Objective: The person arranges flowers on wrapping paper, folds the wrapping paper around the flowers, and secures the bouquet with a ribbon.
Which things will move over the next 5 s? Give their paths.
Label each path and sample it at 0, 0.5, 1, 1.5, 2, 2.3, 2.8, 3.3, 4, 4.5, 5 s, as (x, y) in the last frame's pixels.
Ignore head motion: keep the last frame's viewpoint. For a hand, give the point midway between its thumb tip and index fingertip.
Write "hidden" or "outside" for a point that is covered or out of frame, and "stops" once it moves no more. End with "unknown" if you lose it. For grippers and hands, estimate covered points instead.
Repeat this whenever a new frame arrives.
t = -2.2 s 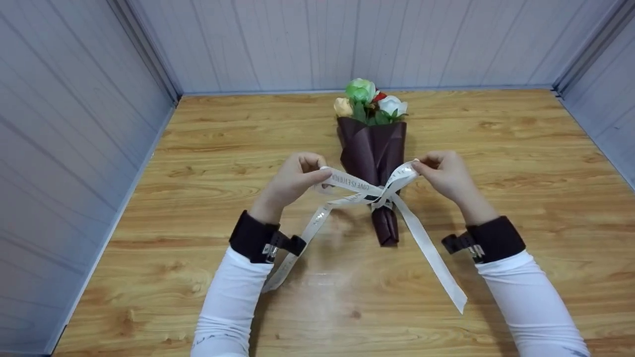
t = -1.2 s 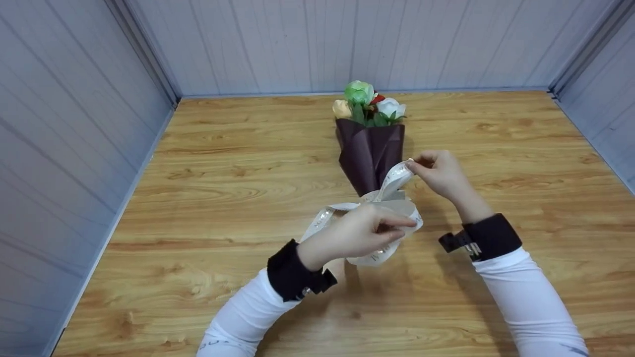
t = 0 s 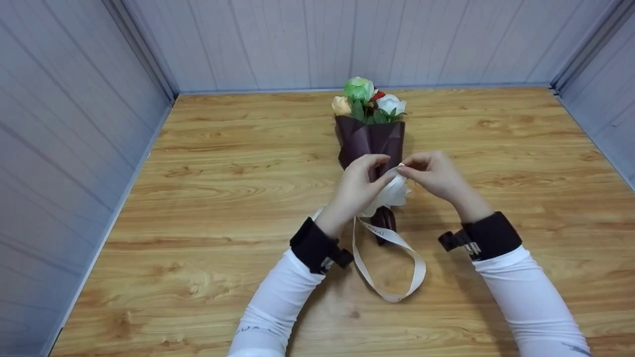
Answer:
left hand: (390, 168) (390, 171) (385, 167) (384, 167) (384, 168) (385, 169) (384, 169) (385, 170) (382, 169) stops
right hand: (395, 168) (393, 168) (378, 210) (379, 213) (389, 214) (397, 216) (395, 214) (398, 203) (394, 189) (400, 187) (400, 179)

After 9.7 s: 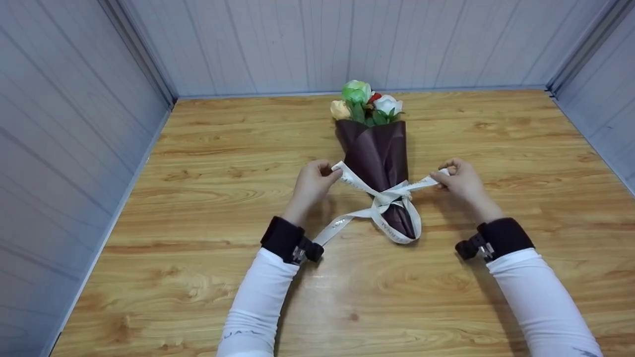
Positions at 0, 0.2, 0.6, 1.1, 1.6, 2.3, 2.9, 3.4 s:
left hand: (335, 174) (330, 177) (326, 187) (323, 195) (324, 197) stops
right hand: (431, 173) (435, 179) (447, 186) (457, 190) (464, 190) (469, 188) stops

